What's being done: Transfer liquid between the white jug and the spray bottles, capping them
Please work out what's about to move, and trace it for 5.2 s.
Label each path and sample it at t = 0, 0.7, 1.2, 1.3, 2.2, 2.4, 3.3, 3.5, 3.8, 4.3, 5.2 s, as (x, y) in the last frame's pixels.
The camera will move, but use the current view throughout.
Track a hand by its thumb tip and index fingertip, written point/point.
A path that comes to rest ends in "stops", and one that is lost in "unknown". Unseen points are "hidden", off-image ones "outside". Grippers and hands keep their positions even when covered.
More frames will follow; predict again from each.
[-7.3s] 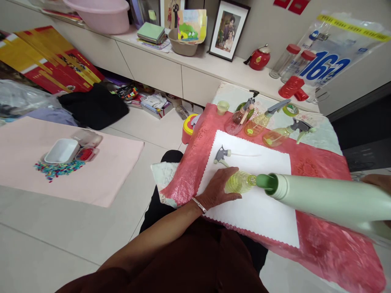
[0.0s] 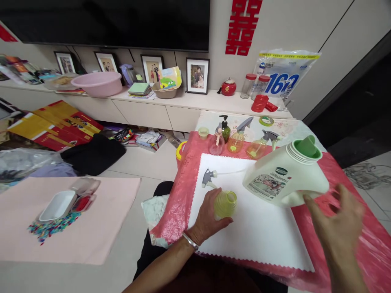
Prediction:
ribbed yellow spray bottle: (224, 204) (223, 205) (223, 206) (224, 205) (226, 205) (226, 205) (224, 205) (223, 205) (223, 206) (222, 209) (228, 216)
grey trigger spray head: (209, 177) (207, 177) (235, 140) (261, 135) (248, 192) (243, 197) (239, 203) (239, 201) (238, 203) (235, 204) (232, 204)
left hand: (234, 223)/(220, 190) (229, 218)/(221, 192) (229, 219)/(219, 191) (230, 220)/(220, 191) (235, 223)/(223, 190) (235, 222)/(223, 190) (234, 223)/(224, 191) (235, 222)/(224, 191) (233, 221)/(225, 192) (231, 210)/(234, 196) (229, 207)/(234, 196)
right hand: (304, 195)/(328, 183) (209, 178)/(211, 174) (237, 149)/(235, 139) (255, 143)/(255, 133) (239, 195)/(238, 184) (236, 200)/(235, 187) (231, 202)/(229, 189) (231, 201)/(227, 190) (232, 202)/(228, 190) (231, 203)/(230, 194) (235, 205)/(231, 197)

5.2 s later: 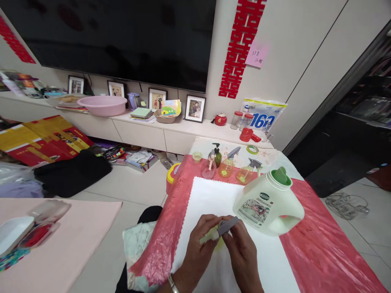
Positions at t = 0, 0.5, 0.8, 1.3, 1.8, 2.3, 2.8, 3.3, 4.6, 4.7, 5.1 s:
ribbed yellow spray bottle: (219, 242) (216, 239) (217, 237) (215, 239) (213, 232) (210, 233) (213, 235) (215, 236) (212, 236) (211, 234) (211, 233)
grey trigger spray head: (222, 228) (223, 222) (223, 217) (222, 224) (226, 223) (222, 220) (227, 224) (228, 225) (224, 232) (222, 232) (224, 228)
left hand: (220, 232)/(225, 220) (219, 222)/(220, 222) (219, 220)/(222, 219) (216, 220)/(218, 224) (225, 234)/(222, 223) (223, 233)/(223, 221) (217, 228)/(222, 220) (220, 226)/(225, 221) (214, 225)/(218, 220) (217, 230)/(218, 221) (217, 227)/(216, 222)
right hand: (226, 229)/(222, 221) (222, 231)/(224, 221) (222, 229)/(224, 219) (220, 232)/(221, 218) (221, 230)/(223, 224) (226, 236)/(220, 218) (221, 232)/(222, 223) (225, 234)/(221, 218) (219, 235)/(221, 224) (219, 235)/(221, 223) (223, 232)/(220, 219)

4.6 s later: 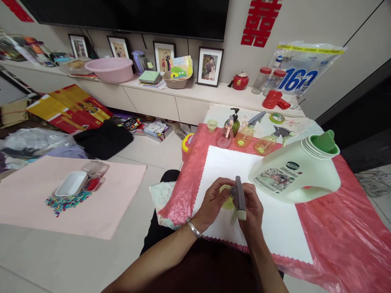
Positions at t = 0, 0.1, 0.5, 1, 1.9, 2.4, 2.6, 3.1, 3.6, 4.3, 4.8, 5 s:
ribbed yellow spray bottle: (228, 199) (227, 197) (227, 196) (228, 200) (230, 198) (229, 198) (228, 197) (229, 198) (228, 199) (234, 195) (243, 192) (246, 188)
grey trigger spray head: (239, 196) (238, 196) (240, 193) (237, 192) (240, 187) (239, 186) (238, 186) (239, 185) (239, 186) (259, 173) (281, 158) (293, 153)
left hand: (230, 189)/(235, 186) (233, 194)/(234, 186) (234, 191)/(233, 187) (236, 194)/(234, 188) (236, 190)/(232, 189) (233, 192)/(231, 188) (233, 190)/(230, 185) (233, 189)/(231, 189) (233, 190)/(231, 190) (230, 199)/(229, 182) (231, 200)/(237, 184) (239, 206)/(234, 180)
right hand: (235, 198)/(237, 189) (234, 198)/(237, 189) (238, 196)/(236, 185) (234, 197)/(237, 185) (239, 199)/(236, 183) (234, 198)/(236, 186) (234, 197)/(234, 185) (233, 197)/(236, 185) (234, 197)/(236, 186) (254, 188)/(252, 178) (275, 176)/(268, 164) (277, 181)/(265, 166)

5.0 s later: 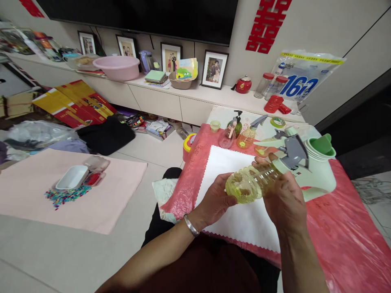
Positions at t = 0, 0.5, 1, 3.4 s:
ribbed yellow spray bottle: (249, 182) (294, 188) outside (320, 152)
grey trigger spray head: (293, 151) outside outside (335, 141)
left hand: (242, 199)/(237, 177) (261, 213)/(248, 174) (225, 182)/(230, 176) (274, 151)/(270, 139)
right hand: (278, 178)/(267, 165) (301, 199)/(312, 168) outside unknown

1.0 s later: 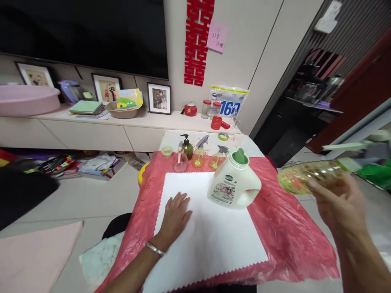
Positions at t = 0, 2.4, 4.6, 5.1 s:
ribbed yellow spray bottle: (309, 177) (252, 156) hidden hidden
grey trigger spray head: (364, 152) (254, 147) stops
yellow spray bottle with grey trigger: (216, 160) (220, 156) (193, 222) (189, 222)
left hand: (187, 210)/(191, 201) (224, 163)/(218, 153) (207, 232)/(197, 210) (204, 231)/(193, 208)

